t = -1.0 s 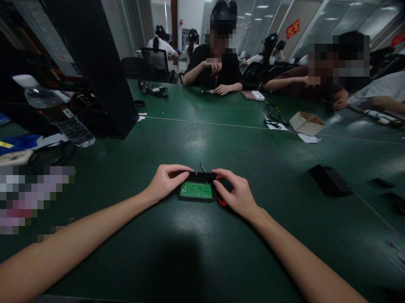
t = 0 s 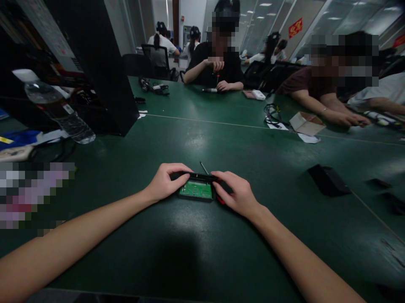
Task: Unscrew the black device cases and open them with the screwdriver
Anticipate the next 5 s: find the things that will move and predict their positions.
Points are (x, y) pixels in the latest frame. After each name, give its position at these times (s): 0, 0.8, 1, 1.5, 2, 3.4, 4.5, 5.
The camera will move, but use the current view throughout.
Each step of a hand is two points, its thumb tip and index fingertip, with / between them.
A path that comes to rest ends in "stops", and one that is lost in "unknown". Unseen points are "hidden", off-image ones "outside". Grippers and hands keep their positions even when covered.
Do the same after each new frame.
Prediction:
black case body with green circuit board: (196, 191) (196, 191) (196, 191) (192, 191) (300, 207) (367, 232) stops
flat black case lid: (200, 178) (200, 176) (200, 176) (188, 159) (187, 161) (364, 209) outside outside
left hand: (190, 176)/(195, 176) (190, 175)/(195, 178) (192, 178)/(194, 181) (184, 158)/(184, 162) (183, 159)/(182, 154) (193, 175)/(198, 170) (193, 177)/(198, 175) (193, 177)/(198, 176)
right hand: (216, 185)/(210, 175) (216, 185)/(208, 174) (216, 184)/(208, 173) (192, 205)/(191, 180) (299, 218)/(302, 195) (349, 210)/(346, 197) outside/(402, 204) (371, 194)/(373, 210)

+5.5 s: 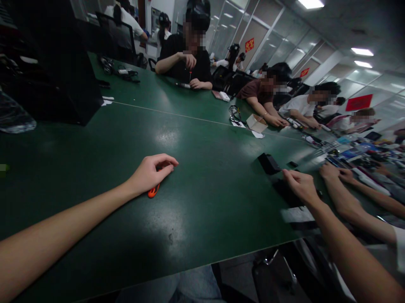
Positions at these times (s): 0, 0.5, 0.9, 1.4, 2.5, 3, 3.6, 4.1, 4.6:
closed black device case: (269, 163) (240, 156) (177, 172) stops
orange and black screwdriver: (154, 190) (154, 190) (154, 190) (162, 177) (180, 149) (198, 139) (198, 138) (199, 139) (199, 146)
left hand: (174, 167)/(177, 166) (168, 159)/(171, 155) (179, 179)/(182, 166) (178, 179)/(180, 167) (180, 179)/(182, 168) (180, 178)/(184, 167) (180, 179)/(184, 167) (180, 180)/(182, 167) (179, 183)/(181, 165)
right hand: (283, 171)/(288, 182) (243, 159)/(240, 153) (179, 191)/(174, 190) (144, 204)/(148, 201) (177, 154)/(171, 147) (197, 133)/(194, 136) (199, 130)/(194, 132) (200, 133)/(195, 132) (198, 141)/(194, 144)

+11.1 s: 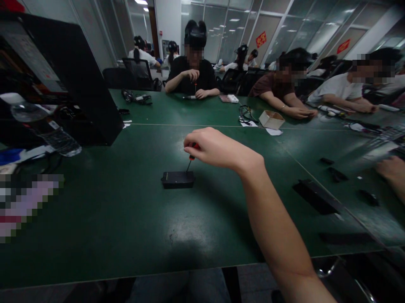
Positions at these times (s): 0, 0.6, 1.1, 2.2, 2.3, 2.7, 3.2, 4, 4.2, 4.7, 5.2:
orange and black screwdriver: (191, 157) (191, 154) (186, 159) (182, 165) (183, 164) (181, 163) (181, 163) (178, 167) (178, 165) (179, 162) (195, 154)
small white earbud: hidden hidden (151, 176) (152, 164) (151, 163) (152, 166) (158, 169) hidden hidden hidden hidden
right hand: (186, 150)/(186, 152) (189, 151)/(185, 153) (184, 160)/(179, 162) (181, 166)/(174, 169) (182, 165)/(175, 168) (175, 165)/(173, 169) (176, 165)/(168, 165) (175, 170)/(166, 169) (172, 168)/(169, 170) (174, 166)/(167, 166) (194, 154)/(187, 155)

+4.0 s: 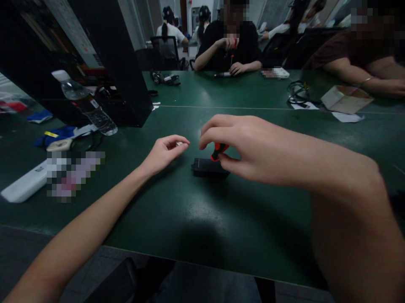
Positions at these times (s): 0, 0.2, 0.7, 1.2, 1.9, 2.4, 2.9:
orange and black screwdriver: (219, 151) (219, 148) (220, 144) (241, 136) (240, 136) (249, 158) (234, 191)
small white earbud: hidden hidden hidden hidden hidden (170, 136) (229, 192)
left hand: (191, 146)/(190, 146) (200, 169)/(199, 157) (202, 172)/(203, 161) (201, 172)/(203, 161) (201, 169)/(202, 159) (181, 142)/(183, 133) (224, 184)/(239, 181)
right hand: (216, 155)/(203, 153) (213, 152)/(207, 154) (215, 150)/(204, 148) (242, 136)/(229, 137) (241, 138)/(230, 140) (249, 161)/(244, 159) (235, 198)/(240, 190)

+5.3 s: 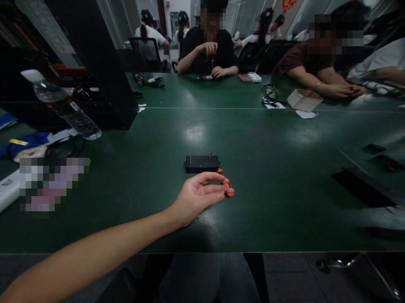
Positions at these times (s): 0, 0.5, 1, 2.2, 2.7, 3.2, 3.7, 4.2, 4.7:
orange and black screwdriver: (225, 181) (225, 181) (225, 181) (233, 126) (211, 134) (212, 137) (212, 140) (205, 141) (210, 147)
left hand: (228, 198)/(225, 182) (225, 197)/(228, 185) (226, 202)/(232, 191) (200, 170)/(200, 147) (200, 170)/(200, 157) (200, 170)/(201, 156) (201, 169)/(203, 156) (201, 163)/(205, 166) (205, 163)/(206, 167)

